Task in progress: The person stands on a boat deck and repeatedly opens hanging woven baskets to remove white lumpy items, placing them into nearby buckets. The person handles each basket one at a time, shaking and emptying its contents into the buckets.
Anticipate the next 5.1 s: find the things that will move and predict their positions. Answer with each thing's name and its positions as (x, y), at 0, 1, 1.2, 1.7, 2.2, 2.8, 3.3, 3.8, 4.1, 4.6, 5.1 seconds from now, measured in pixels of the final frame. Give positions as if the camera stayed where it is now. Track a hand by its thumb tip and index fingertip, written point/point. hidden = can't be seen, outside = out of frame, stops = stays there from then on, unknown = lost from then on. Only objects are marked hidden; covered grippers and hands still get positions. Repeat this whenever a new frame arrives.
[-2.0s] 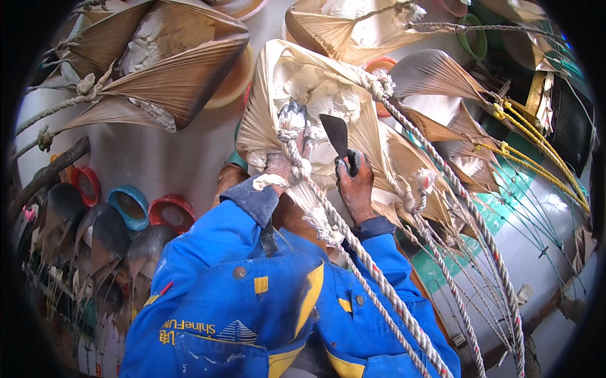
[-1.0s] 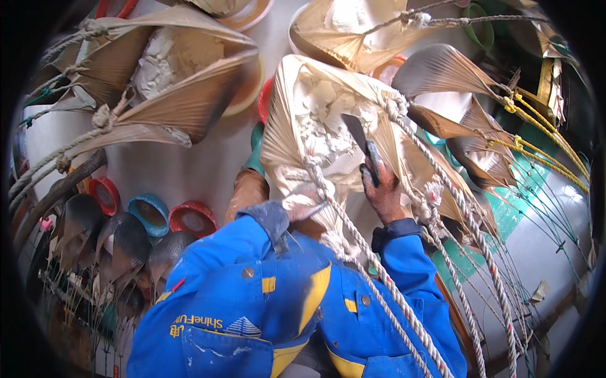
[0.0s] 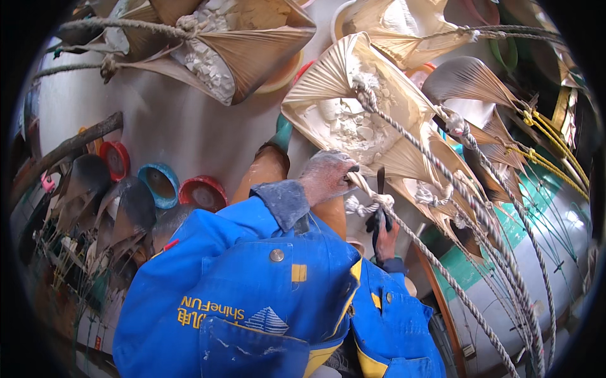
cream cloth sling bag of white lumps: (358, 113) (355, 112) (354, 115) (357, 117) (350, 114) (347, 109) (349, 104) (350, 108) (352, 109) (352, 107) (348, 100)
black scraper knife: (381, 194) (319, 159) (317, 155) (341, 150) (321, 166) (326, 165) (324, 150) (325, 145) (308, 152) (309, 159) (302, 156)
left hand: (345, 184)/(348, 172) (308, 139)/(307, 134) (304, 148)/(302, 141) (304, 152)/(300, 146) (296, 155)/(291, 149) (291, 153)/(287, 147) (289, 150)/(285, 145) (294, 152)/(289, 148) (292, 154)/(288, 149) (290, 155)/(286, 149) (289, 149)/(286, 142)
right hand: (379, 219)/(382, 205) (327, 169)/(329, 160) (324, 165)/(327, 155) (340, 162)/(337, 157) (326, 175)/(329, 167) (327, 174)/(330, 162) (326, 158)/(329, 149) (323, 158)/(317, 154) (311, 163)/(312, 157) (318, 166)/(323, 163) (305, 158)/(299, 157)

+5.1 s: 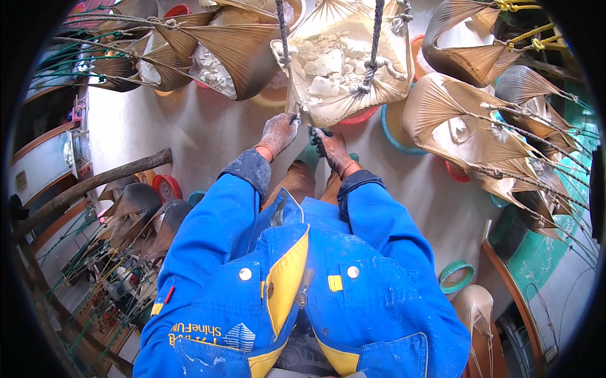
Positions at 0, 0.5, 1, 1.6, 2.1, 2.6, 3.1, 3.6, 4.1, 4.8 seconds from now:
cream cloth sling bag of white lumps: (339, 62) (341, 62) (342, 58) (334, 54) (357, 71) (349, 71) (349, 73) (350, 73) (350, 75) (345, 70)
black scraper knife: (313, 129) (326, 101) (350, 116) (394, 63) (360, 107) (352, 102) (339, 112) (326, 122) stops
left hand: (297, 121)/(295, 119) (292, 122)/(293, 117) (329, 95)/(341, 76) (373, 100)/(379, 96) (321, 149)/(321, 132) (302, 154)/(305, 135) (304, 162)/(302, 141) (306, 159)/(300, 141) (301, 157)/(297, 140) (295, 150)/(290, 135)
right hand: (315, 128)/(312, 131) (327, 120)/(334, 116) (353, 136)/(363, 132) (403, 76)/(398, 70) (379, 96)/(366, 98) (356, 105)/(357, 106) (356, 105)/(351, 104) (363, 111)/(358, 111) (366, 149)/(364, 147) (350, 123)/(348, 122)

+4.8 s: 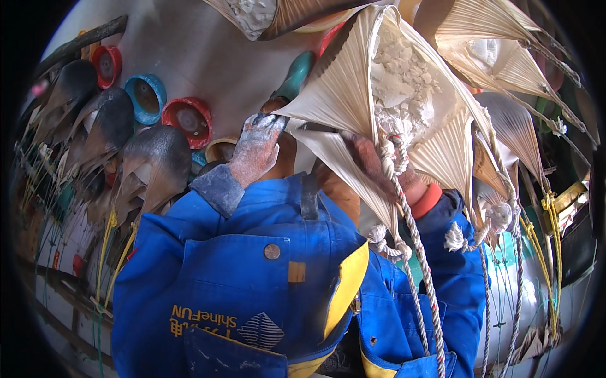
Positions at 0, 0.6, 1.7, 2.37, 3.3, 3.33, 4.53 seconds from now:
cream cloth sling bag of white lumps: (388, 98) (389, 99) (392, 95) (391, 97) (393, 102) (394, 103) (389, 111)
black scraper knife: (327, 130) hidden (358, 150) (345, 153) (380, 165) (378, 162) (406, 162)
left hand: (275, 144)/(279, 122) (288, 143)/(292, 128) (346, 187)/(348, 177) (336, 196)/(349, 184) (360, 186)/(367, 179) (364, 186)/(372, 178) (375, 209)/(389, 192)
right hand: (347, 152)/(346, 145) (375, 144)/(377, 138) (381, 161)/(379, 157) (369, 163)/(368, 160) (391, 179)/(385, 170) (391, 174)/(386, 167) (413, 179)/(409, 168)

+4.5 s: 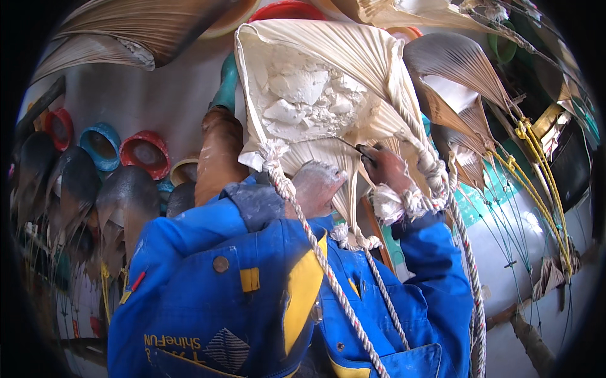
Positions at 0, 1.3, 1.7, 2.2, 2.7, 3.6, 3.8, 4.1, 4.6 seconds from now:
black scraper knife: (352, 146) (342, 160) (356, 182) (366, 171) (367, 151) (373, 154) (347, 169) (373, 145) (352, 147)
left hand: (329, 205)/(339, 184) (337, 215)/(349, 199) (336, 219)/(349, 202) (334, 216)/(346, 204) (338, 216)/(347, 202) (333, 213)/(341, 202) (336, 215)/(343, 203) (334, 215)/(340, 203) (333, 216)/(352, 191)
right hand: (365, 161)/(358, 150) (359, 174)/(357, 168) (367, 190)/(365, 188) (364, 182)/(364, 179) (370, 166)/(372, 162) (386, 171)/(387, 168) (367, 185)/(367, 180) (385, 163)/(386, 159) (359, 155)/(360, 152)

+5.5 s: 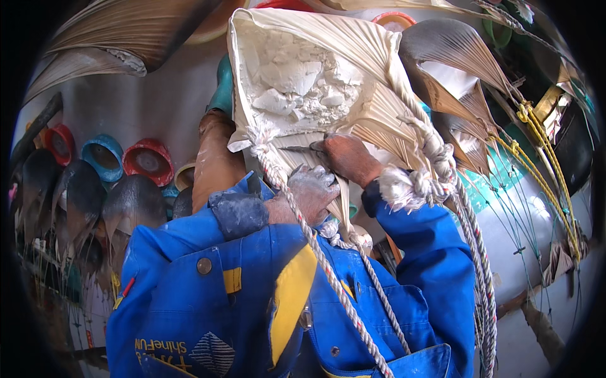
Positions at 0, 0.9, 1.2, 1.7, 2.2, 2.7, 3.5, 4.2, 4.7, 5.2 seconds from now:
cream cloth sling bag of white lumps: (312, 89) (310, 93) (309, 95) (307, 94) (307, 88) (309, 83) (307, 87) (308, 100) (341, 101) (333, 101)
black scraper knife: (307, 148) (353, 143) (344, 163) (345, 151) (351, 157) (358, 148) (348, 145) (351, 187) (338, 140) (325, 134)
left hand: (321, 210)/(330, 195) (325, 228)/(349, 207) (325, 226)/(347, 210) (320, 207)/(345, 196) (341, 173)/(353, 150) (341, 181)/(339, 167) (329, 174)/(340, 160) (323, 149)/(330, 149) (312, 144)/(315, 135) (309, 126)/(309, 123)
right hand: (328, 149)/(325, 146) (357, 153)/(358, 145) (359, 174)/(356, 165) (369, 161)/(370, 152) (351, 168)/(355, 162) (359, 163)/(359, 154) (362, 164)/(364, 159) (348, 192)/(345, 187) (334, 140)/(329, 142) (319, 138)/(312, 137)

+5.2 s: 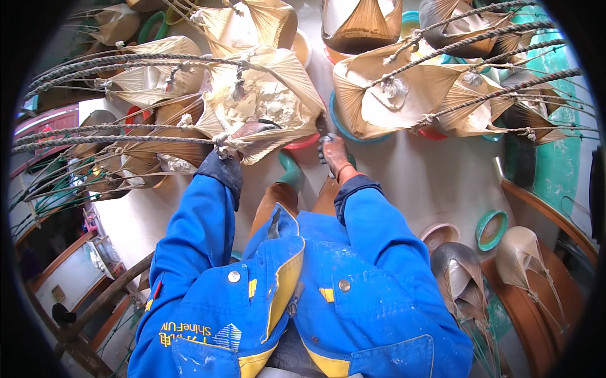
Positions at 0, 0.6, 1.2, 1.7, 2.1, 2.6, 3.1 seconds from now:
cream cloth sling bag of white lumps: (260, 104) (264, 105) (255, 115) (240, 120) (229, 124) (259, 121) (244, 120)
black scraper knife: (323, 132) (312, 143) (318, 163) (294, 139) (288, 91) (294, 98) (307, 120)
left hand: (264, 127)/(274, 128) (267, 154)/(268, 152) (222, 124)/(232, 130) (259, 141)/(257, 136) (263, 165)/(263, 158) (277, 182)/(275, 165) (272, 172)/(265, 154)
right hand: (322, 139)/(317, 142) (319, 152)/(311, 153) (328, 169)/(324, 164) (303, 156)/(303, 151) (296, 106)/(295, 107) (302, 112)/(300, 109) (315, 140)/(317, 132)

